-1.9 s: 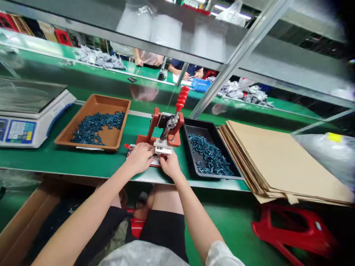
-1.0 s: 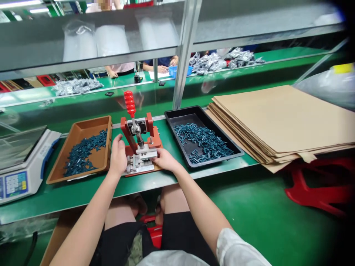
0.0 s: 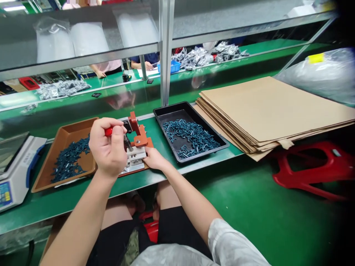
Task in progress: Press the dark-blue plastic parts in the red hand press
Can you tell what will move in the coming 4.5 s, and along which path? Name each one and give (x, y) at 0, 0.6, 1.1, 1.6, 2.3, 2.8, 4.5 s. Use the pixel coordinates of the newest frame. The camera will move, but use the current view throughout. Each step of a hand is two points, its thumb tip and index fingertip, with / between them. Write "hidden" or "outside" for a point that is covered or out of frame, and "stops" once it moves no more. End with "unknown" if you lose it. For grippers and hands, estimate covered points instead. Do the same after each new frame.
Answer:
red ribbed press lever: (109, 132) (114, 136) (103, 104) (105, 110) stops
small red-tipped toggle clamp handle: hidden hidden hidden (115, 163) (101, 169) stops
left hand: (120, 131)/(121, 125) (125, 143)/(118, 128) (103, 109)/(96, 95) (120, 158)/(120, 157) (100, 160)/(115, 156) (108, 165)/(107, 160) (89, 164)/(75, 169)
right hand: (142, 157)/(134, 152) (143, 157)/(137, 154) (138, 162)/(132, 155) (137, 163)/(129, 155) (139, 162)/(133, 158) (142, 158)/(135, 155) (179, 148)/(175, 146)

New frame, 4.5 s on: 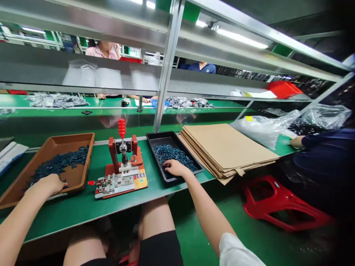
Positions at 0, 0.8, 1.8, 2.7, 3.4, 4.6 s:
slim dark-blue plastic part: hidden (160, 158) (142, 174) (139, 178) (139, 177) hidden
right hand: (166, 169)/(163, 167) (163, 159)/(162, 159) (143, 175)/(143, 174) (140, 178)/(140, 177) (141, 178)/(140, 177) (129, 178)/(126, 175)

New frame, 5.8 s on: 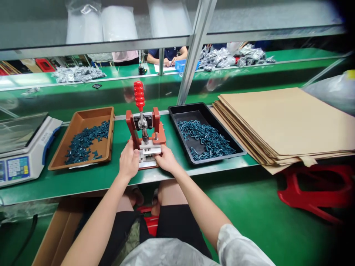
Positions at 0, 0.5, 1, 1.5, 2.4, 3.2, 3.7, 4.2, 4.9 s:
slim dark-blue plastic part: hidden hidden hidden hidden hidden hidden (189, 148) (166, 159) hidden
left hand: (138, 150)/(134, 137) (138, 108)/(126, 88) (153, 129)/(155, 117) (134, 147)/(127, 135) (129, 204)/(135, 200) (97, 152)/(93, 155) (95, 146)/(92, 149) (138, 153)/(141, 152) (145, 156)/(146, 155)
right hand: (154, 154)/(149, 151) (151, 154)/(148, 149) (155, 154)/(149, 152) (153, 155)/(147, 147) (138, 206)/(131, 205) (194, 144)/(192, 146) (191, 151)/(188, 147) (165, 161)/(165, 158) (159, 156)/(158, 156)

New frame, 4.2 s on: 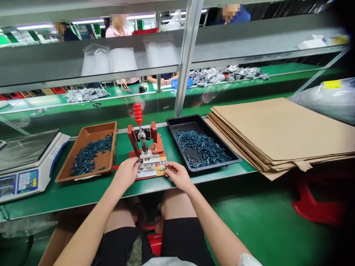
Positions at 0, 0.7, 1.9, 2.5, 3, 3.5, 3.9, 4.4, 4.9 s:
red ribbed press lever: (138, 114) (138, 114) (138, 114) (139, 134) (148, 139) (137, 115) stops
left hand: (138, 163)/(141, 162) (146, 166)/(146, 165) (135, 153)/(133, 144) (145, 131)/(144, 117) (148, 137)/(150, 125) (133, 157)/(128, 146) (118, 158)/(123, 155) (132, 193)/(133, 186) (96, 241)/(92, 244)
right hand: (164, 170)/(164, 166) (159, 165)/(157, 165) (154, 164)/(149, 159) (153, 165)/(148, 162) (154, 164)/(150, 163) (154, 165)/(147, 160) (151, 165)/(148, 158) (148, 177)/(144, 177) (191, 155)/(188, 153)

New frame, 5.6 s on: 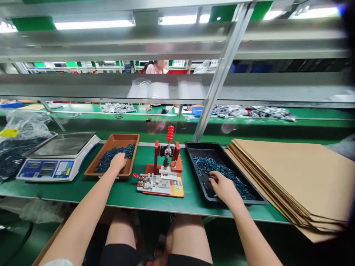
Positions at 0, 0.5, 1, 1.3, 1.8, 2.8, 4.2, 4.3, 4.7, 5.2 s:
slim dark-blue plastic part: hidden (211, 176) (185, 184) (183, 181) hidden hidden hidden hidden hidden hidden
left hand: (126, 159)/(126, 159) (124, 150)/(126, 147) (158, 179)/(159, 180) (158, 177)/(161, 176) (160, 178)/(161, 178) (163, 185)/(164, 180) (162, 183)/(163, 178) (162, 183)/(163, 178) (163, 183)/(163, 180) (141, 162)/(142, 157)
right hand: (210, 177)/(207, 174) (213, 177)/(210, 176) (187, 185)/(185, 185) (183, 183)/(183, 181) (177, 183)/(175, 182) (165, 180)/(163, 175) (166, 180)/(163, 173) (166, 179)/(163, 173) (167, 181)/(163, 176) (168, 181)/(163, 177)

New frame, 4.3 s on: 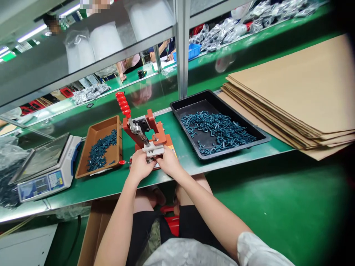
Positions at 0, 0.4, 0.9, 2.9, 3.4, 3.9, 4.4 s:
red ribbed press lever: (123, 104) (123, 104) (123, 104) (119, 115) (129, 130) (131, 133) (128, 103)
left hand: (153, 161)/(154, 155) (154, 161)/(154, 157) (120, 152)/(122, 144) (133, 122)/(140, 126) (125, 132)/(138, 133) (126, 140)/(137, 134) (116, 106)/(123, 103)

